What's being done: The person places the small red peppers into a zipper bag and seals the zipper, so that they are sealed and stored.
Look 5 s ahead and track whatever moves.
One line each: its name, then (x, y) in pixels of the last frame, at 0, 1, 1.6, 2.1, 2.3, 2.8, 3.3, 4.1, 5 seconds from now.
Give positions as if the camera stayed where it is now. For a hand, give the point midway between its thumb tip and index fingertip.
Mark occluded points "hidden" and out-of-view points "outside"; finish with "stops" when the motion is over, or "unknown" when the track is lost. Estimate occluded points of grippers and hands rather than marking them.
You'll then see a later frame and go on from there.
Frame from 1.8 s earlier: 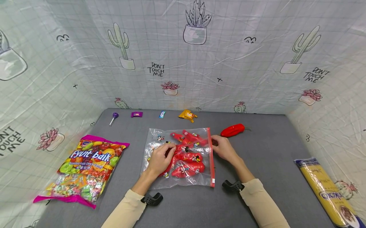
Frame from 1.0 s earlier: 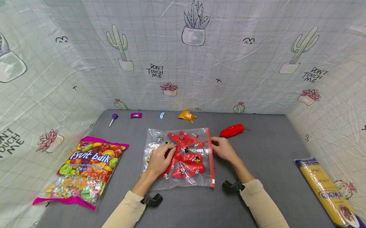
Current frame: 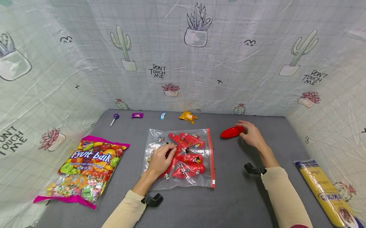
clear zipper bag with red seal: (180, 158) (180, 159) (180, 158) (180, 158) (180, 159) (180, 158) (180, 159) (179, 159) (186, 146)
small red pepper: (232, 132) (235, 139) (224, 150) (206, 151) (200, 150) (198, 149) (197, 149) (197, 149) hidden
left hand: (175, 149) (175, 149) (175, 149) (175, 149) (175, 149) (176, 149) (191, 160) (205, 188) (197, 164)
right hand: (238, 130) (244, 141) (230, 150) (213, 152) (209, 152) (209, 150) (213, 140) (208, 137) (221, 131)

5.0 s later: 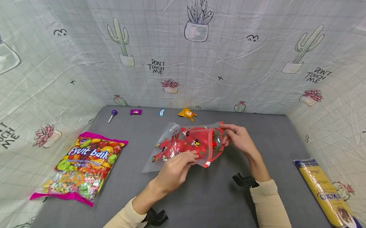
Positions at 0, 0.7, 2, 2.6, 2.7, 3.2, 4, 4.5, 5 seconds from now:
clear zipper bag with red seal: (185, 145) (192, 148) (194, 150) (196, 154) (196, 155) (196, 155) (190, 153) (194, 147) (196, 142)
left hand: (196, 164) (149, 138) (154, 130) (156, 132) (157, 132) (158, 134) (145, 129) (149, 119) (152, 128)
right hand: (221, 130) (237, 137) (237, 131) (169, 133) (165, 133) (163, 136) (219, 137) (243, 129) (241, 135)

